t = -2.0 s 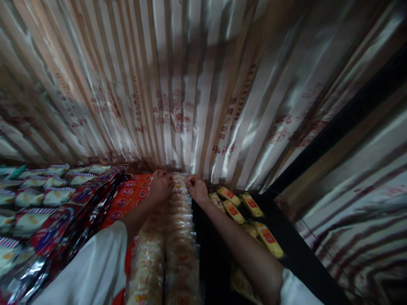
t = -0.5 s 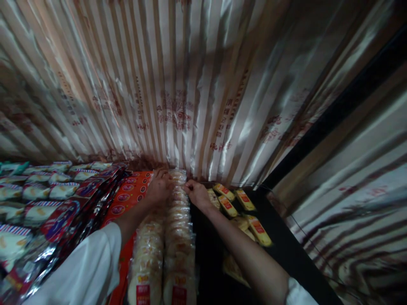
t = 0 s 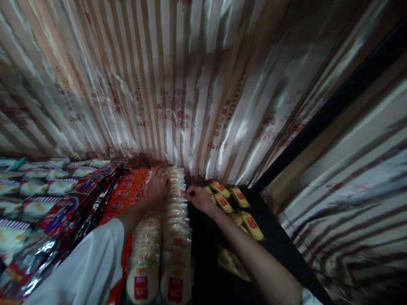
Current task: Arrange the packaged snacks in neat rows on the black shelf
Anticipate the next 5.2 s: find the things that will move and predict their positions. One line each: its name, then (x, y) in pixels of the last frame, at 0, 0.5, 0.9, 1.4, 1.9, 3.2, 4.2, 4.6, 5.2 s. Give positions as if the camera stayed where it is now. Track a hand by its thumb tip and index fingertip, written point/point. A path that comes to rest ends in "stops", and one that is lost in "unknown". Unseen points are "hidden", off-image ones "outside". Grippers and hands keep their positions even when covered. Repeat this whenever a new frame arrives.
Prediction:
left hand: (168, 182)/(169, 183) (170, 189)/(172, 190) (171, 189)/(172, 188) (169, 192)/(170, 195) (168, 198)/(173, 194) (170, 208)/(169, 203) (167, 224)/(168, 208) (167, 224)/(167, 211) (166, 235)/(170, 210)
right hand: (183, 193)/(186, 197) (183, 189)/(185, 195) (183, 195)/(184, 200) (182, 200)/(185, 207) (183, 197)/(184, 202) (185, 214)/(186, 218) (184, 224)/(188, 232) (185, 239)/(187, 239) (188, 236)/(191, 242)

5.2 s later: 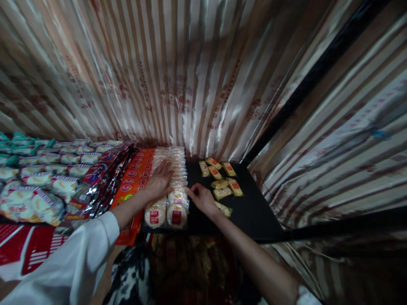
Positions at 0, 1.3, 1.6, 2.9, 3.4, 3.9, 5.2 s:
row of clear-wrapped round rice crackers: (177, 186) (177, 181) (178, 180) (172, 179) stops
left hand: (171, 190)/(174, 173) (181, 217)/(184, 203) (187, 217)/(184, 202) (180, 211)/(176, 197) (172, 214)/(176, 198) (173, 215)/(177, 199) (167, 211)/(168, 201)
right hand: (187, 189)/(190, 194) (198, 173)/(192, 168) (197, 160)/(190, 157) unknown

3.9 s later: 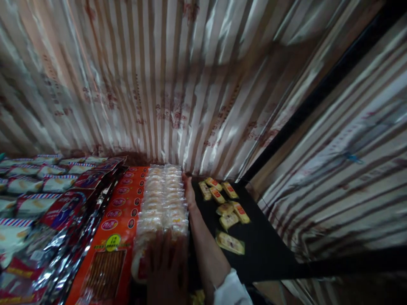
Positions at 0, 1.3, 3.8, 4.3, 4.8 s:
small yellow snack packet: (205, 191) (206, 192) (190, 175) (197, 174) (197, 174)
left hand: (177, 262)/(181, 239) (172, 261)/(173, 246) unknown
right hand: (191, 176)/(180, 173) (205, 193)/(205, 188) (189, 182)/(189, 181) (213, 187)/(211, 183) (220, 198)/(218, 193)

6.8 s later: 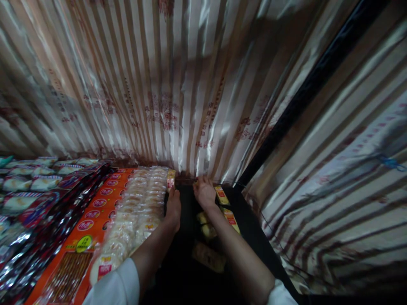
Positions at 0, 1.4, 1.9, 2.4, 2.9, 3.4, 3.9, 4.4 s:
small yellow snack packet: (200, 182) (171, 187) (170, 187) (171, 191) (171, 191) (171, 191) hidden hidden
small yellow snack packet: (202, 218) (202, 218) (202, 218) (209, 222) (201, 216) (178, 208) (170, 199) (169, 196)
right hand: (195, 185)/(195, 180) (176, 193)/(173, 189) (176, 193)/(173, 188) (210, 210)/(204, 207) (203, 218)/(194, 206) (180, 210)/(177, 205) (175, 203)/(173, 199) (173, 197)/(174, 188)

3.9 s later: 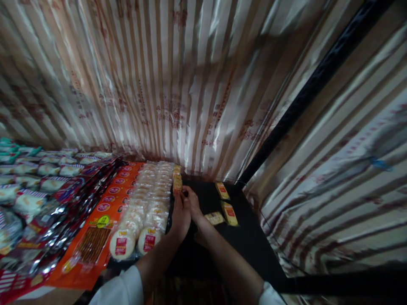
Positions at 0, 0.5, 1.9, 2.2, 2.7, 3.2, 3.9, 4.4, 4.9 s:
small yellow snack packet: (214, 219) (214, 219) (209, 217) (195, 209) (178, 195) (175, 194) (175, 199) stops
left hand: (184, 199)/(182, 191) (183, 197)/(178, 190) (197, 224)/(197, 212) (193, 217)/(194, 203) (187, 214)/(185, 200) (182, 208)/(180, 198) (182, 212)/(180, 202) (198, 243)/(198, 232) (193, 239)/(194, 232)
right hand: (181, 194)/(178, 190) (179, 189)/(179, 181) (208, 220)/(202, 210) (195, 209)/(190, 204) (179, 201)/(179, 195) (175, 199)/(176, 192) (186, 200)/(184, 194) (210, 257)/(205, 238) (205, 238)/(202, 236)

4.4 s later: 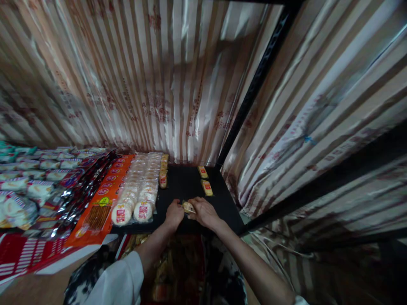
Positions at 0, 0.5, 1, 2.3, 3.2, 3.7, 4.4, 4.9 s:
small yellow snack packet: (188, 207) (185, 207) (178, 195) (162, 186) (162, 187) (162, 187) hidden hidden
small yellow snack packet: (207, 187) (207, 187) (207, 187) (207, 187) (196, 196) (174, 200) (163, 194) (163, 193)
left hand: (182, 209)/(182, 202) (176, 205)/(177, 200) (171, 201)/(170, 201) (165, 194)/(165, 187) (180, 207)/(182, 204) (171, 204)/(173, 200) (165, 203)/(164, 196) (164, 202)/(163, 195)
right hand: (190, 216)/(187, 205) (185, 202)/(184, 202) (180, 196)/(181, 193) (166, 187)/(166, 182) (199, 197)/(199, 194) (175, 206)/(174, 197) (166, 194)/(166, 185) (165, 192)/(165, 183)

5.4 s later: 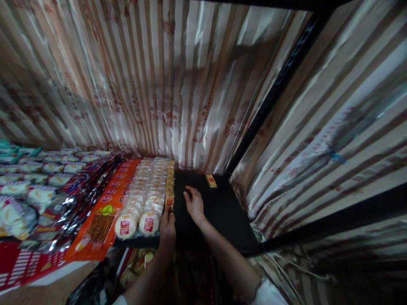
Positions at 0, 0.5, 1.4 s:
small yellow snack packet: (211, 180) (210, 181) (175, 207)
right hand: (187, 193)/(185, 187) (210, 184)/(213, 179) (171, 213)/(176, 202)

